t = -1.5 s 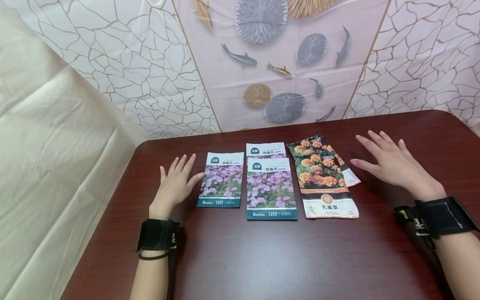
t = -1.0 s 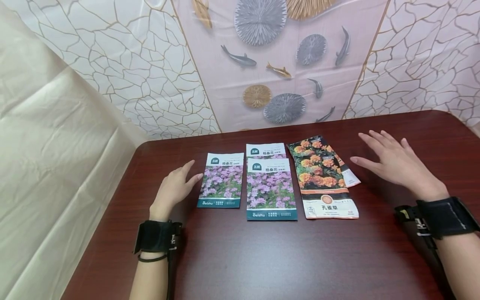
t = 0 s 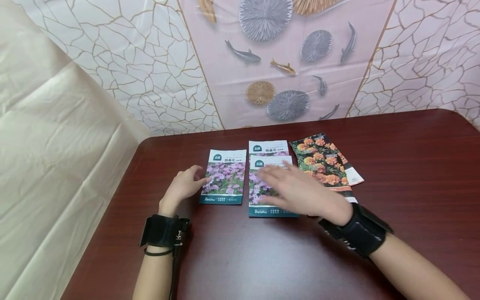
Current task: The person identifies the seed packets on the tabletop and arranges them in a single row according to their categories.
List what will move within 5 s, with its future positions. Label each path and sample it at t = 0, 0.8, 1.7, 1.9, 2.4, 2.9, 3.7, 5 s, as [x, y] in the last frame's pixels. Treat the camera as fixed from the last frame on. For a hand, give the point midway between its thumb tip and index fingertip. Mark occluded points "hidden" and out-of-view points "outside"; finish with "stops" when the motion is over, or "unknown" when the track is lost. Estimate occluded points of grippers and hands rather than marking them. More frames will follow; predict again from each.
purple flower seed packet: [224, 177] [224, 177] [224, 174] [224, 172] [216, 167] [197, 163] [176, 172] [164, 184]
left hand: [211, 174] [211, 175] [209, 180] [210, 178] [201, 174] [182, 171] [163, 179] [148, 194]
right hand: [263, 188] [242, 216] [245, 219] [245, 220] [254, 195] [274, 174] [278, 176] [277, 182]

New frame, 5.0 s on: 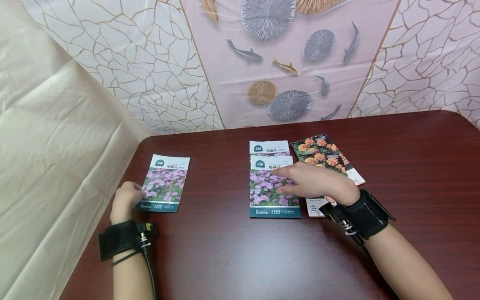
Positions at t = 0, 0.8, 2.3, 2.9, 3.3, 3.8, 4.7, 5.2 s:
left hand: [148, 193] [148, 193] [220, 174] [251, 191] [254, 194] stops
right hand: [278, 182] [279, 183] [285, 179] [287, 201] [290, 203] [296, 220] [301, 228] [301, 231]

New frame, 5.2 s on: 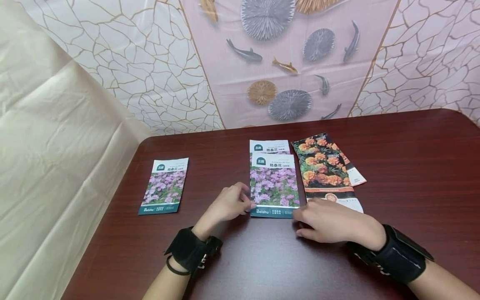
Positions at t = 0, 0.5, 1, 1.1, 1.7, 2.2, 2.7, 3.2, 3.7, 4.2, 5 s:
purple flower seed packet: [274, 185] [274, 184] [275, 182] [274, 182] [265, 173] [245, 166] [227, 171] [215, 176] [209, 181] stops
left hand: [256, 196] [258, 194] [259, 193] [259, 193] [247, 186] [227, 179] [211, 180] [201, 188] [196, 194] [194, 196] [220, 186]
right hand: [302, 231] [304, 231] [302, 228] [302, 227] [304, 211] [313, 198] [320, 190] [322, 188] [323, 191] [321, 191] [309, 213]

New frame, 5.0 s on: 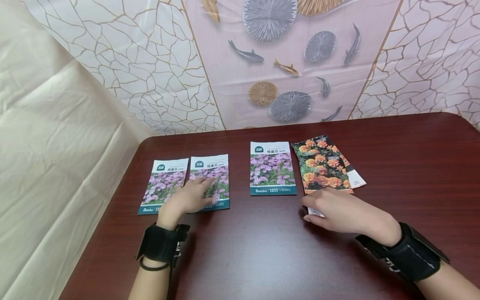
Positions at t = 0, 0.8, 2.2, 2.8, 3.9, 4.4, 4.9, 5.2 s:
left hand: [220, 187] [224, 196] [212, 176] [240, 181] [255, 187] [256, 184] [260, 180] [259, 180]
right hand: [309, 215] [308, 223] [308, 221] [301, 206] stops

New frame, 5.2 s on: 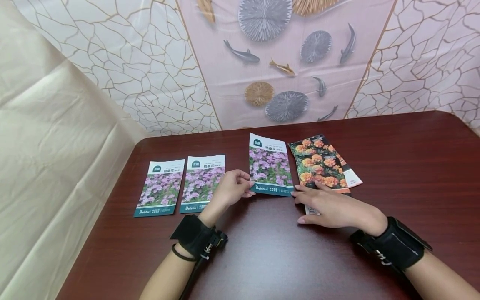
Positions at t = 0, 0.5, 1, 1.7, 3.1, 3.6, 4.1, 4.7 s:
purple flower seed packet: [271, 165] [271, 162] [265, 160] [254, 165] [250, 178] stops
left hand: [256, 181] [255, 181] [248, 180] [237, 186] [234, 197] [241, 198] [270, 218] unknown
right hand: [299, 209] [298, 210] [296, 204] [296, 194] [291, 207] [287, 219] [285, 227] [285, 229]

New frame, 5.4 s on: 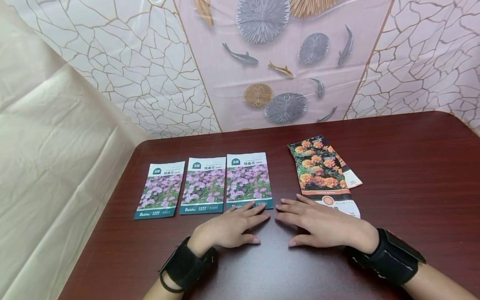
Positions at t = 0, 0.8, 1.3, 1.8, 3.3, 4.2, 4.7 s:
stack of orange marigold seed packets: [323, 176] [323, 176] [323, 175] [323, 176] [364, 174] stops
left hand: [270, 225] [289, 224] [311, 228] [330, 232] [279, 203] [291, 211] [322, 241]
right hand: [285, 228] [301, 195] [316, 187] [320, 189] [352, 182] [368, 166] [389, 175]

